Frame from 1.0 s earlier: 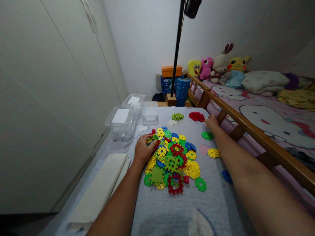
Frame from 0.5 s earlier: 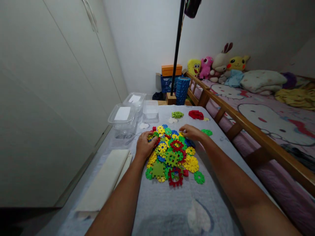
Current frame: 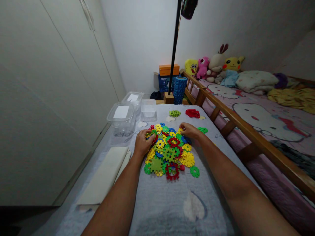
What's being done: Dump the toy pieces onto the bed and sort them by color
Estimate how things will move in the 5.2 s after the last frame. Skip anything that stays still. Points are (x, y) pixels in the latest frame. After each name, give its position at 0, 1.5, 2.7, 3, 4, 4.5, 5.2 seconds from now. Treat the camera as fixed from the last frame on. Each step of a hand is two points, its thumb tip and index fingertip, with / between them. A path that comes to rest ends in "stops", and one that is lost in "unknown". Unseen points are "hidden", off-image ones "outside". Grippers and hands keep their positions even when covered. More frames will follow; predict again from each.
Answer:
yellow snowflake disc: (180, 131) (213, 146) hidden hidden hidden hidden hidden
blue snowflake disc: (188, 141) (188, 141) (196, 137) (214, 149) (220, 161) (223, 167) hidden
blue snowflake disc: (184, 140) (184, 140) (184, 140) (184, 140) (185, 140) (186, 141) (195, 133)
right hand: (182, 133)/(180, 131) (216, 150)/(216, 151) (200, 140)/(197, 140) (216, 150)/(215, 147) (196, 143)/(192, 142) (190, 143)/(184, 141) (196, 133)/(197, 132)

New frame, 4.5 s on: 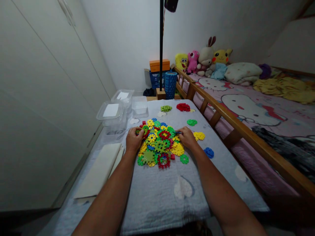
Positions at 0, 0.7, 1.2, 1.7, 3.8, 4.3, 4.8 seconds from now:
blue snowflake disc: (176, 133) (184, 125) (202, 145) hidden hidden hidden hidden
right hand: (180, 134)/(175, 133) (185, 125)/(186, 124) (202, 142)/(202, 142) (198, 143)/(196, 142) unknown

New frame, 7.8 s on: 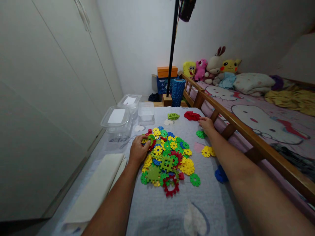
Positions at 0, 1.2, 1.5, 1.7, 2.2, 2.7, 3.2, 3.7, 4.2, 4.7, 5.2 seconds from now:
green snowflake disc: (186, 146) (194, 137) (206, 129) (204, 132) (204, 133) (204, 133) hidden hidden hidden hidden hidden
blue snowflake disc: hidden (184, 143) (184, 143) (184, 143) (184, 143) (185, 143) (214, 155) (218, 169) (218, 173) hidden hidden
left hand: (149, 141)/(148, 139) (149, 142)/(149, 139) (150, 142)/(149, 140) (150, 142)/(149, 140) (150, 141)/(149, 139) (150, 141)/(149, 140) (150, 142)/(148, 139) (150, 141)/(148, 139) (150, 141)/(148, 140) (152, 146)/(145, 140) (157, 161)/(150, 148)
right hand: (198, 121)/(198, 119) (192, 137)/(193, 135) (204, 127)/(207, 127) (203, 130)/(206, 129) (189, 136)/(188, 135) (187, 144)/(187, 142) (216, 156)/(216, 153) (221, 168)/(220, 168) (216, 180)/(212, 171) (205, 180)/(202, 175) (203, 178)/(203, 177)

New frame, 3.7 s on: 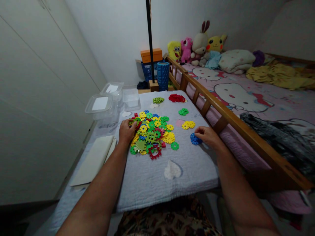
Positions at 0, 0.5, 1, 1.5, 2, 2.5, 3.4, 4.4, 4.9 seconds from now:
green snowflake disc: (175, 146) (175, 146) (175, 146) (176, 145) (180, 125) (183, 111) hidden hidden hidden
green snowflake disc: hidden hidden hidden (165, 119) (165, 119) (165, 119) (172, 112) (185, 112) (185, 112)
left hand: (136, 122)/(135, 122) (135, 122)/(135, 122) (138, 127)/(132, 123) (142, 137)/(136, 128) (141, 137)/(136, 129) (141, 137)/(137, 130) (140, 137)/(137, 130) (140, 138)/(135, 130) (148, 155)/(139, 131)
right hand: (195, 135)/(195, 135) (192, 144)/(190, 139) (182, 146)/(180, 142) (180, 144)/(180, 143) unknown

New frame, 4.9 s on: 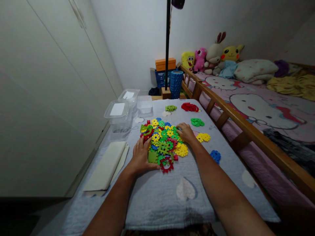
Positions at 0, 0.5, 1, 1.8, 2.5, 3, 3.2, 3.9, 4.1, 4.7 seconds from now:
green snowflake disc: (176, 130) (177, 130) (182, 126) hidden hidden hidden hidden hidden hidden hidden
green snowflake disc: hidden hidden (176, 134) (176, 134) (183, 126) (198, 121) (195, 121) hidden hidden hidden
yellow snowflake disc: (182, 138) (182, 138) (182, 138) (182, 138) (182, 138) (182, 138) (182, 138) (183, 138) (184, 138) (210, 135)
red toothed square frame: (167, 165) (167, 165) (167, 165) (167, 165) (167, 165) (167, 162) (165, 157) hidden hidden hidden
left hand: (159, 167)/(151, 139) (156, 155)/(150, 137) (155, 151)/(149, 137) (160, 162)/(152, 138) (167, 171)/(161, 142) (169, 171)/(167, 147) (167, 164)/(165, 145) (160, 153)/(156, 141) (159, 152)/(155, 139) (158, 151)/(153, 139)
right hand: (177, 131)/(175, 129) (179, 132)/(175, 128) (186, 127)/(184, 125) (187, 125)/(186, 124) (185, 125)/(185, 126) (199, 119)/(200, 119) (197, 120)/(196, 120) (185, 141)/(180, 136) (187, 138)/(183, 136) (214, 135)/(212, 133)

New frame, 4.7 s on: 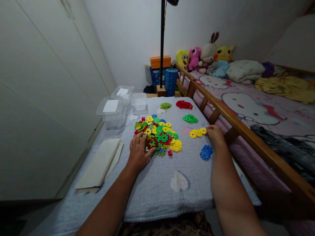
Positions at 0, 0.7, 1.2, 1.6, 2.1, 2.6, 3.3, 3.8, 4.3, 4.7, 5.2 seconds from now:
yellow snowflake disc: (178, 147) (178, 147) (182, 138) (195, 132) (197, 133) (199, 134) (201, 133) hidden hidden hidden hidden
yellow snowflake disc: hidden hidden hidden (180, 143) (180, 143) (180, 143) (180, 143) (180, 143) (173, 144) (175, 143) (198, 134)
left hand: (153, 147)/(148, 135) (153, 147)/(147, 134) (152, 146)/(147, 135) (150, 144)/(145, 134) (147, 142)/(143, 134) stops
right hand: (206, 131)/(205, 129) (178, 145)/(178, 143) (183, 140)/(181, 140) (196, 132)/(194, 132) (198, 134)/(197, 132) (200, 135)/(200, 135) (202, 151)/(204, 148) (181, 151)/(179, 144) (173, 148)/(171, 143) (175, 146)/(174, 141) (200, 129)/(198, 131)

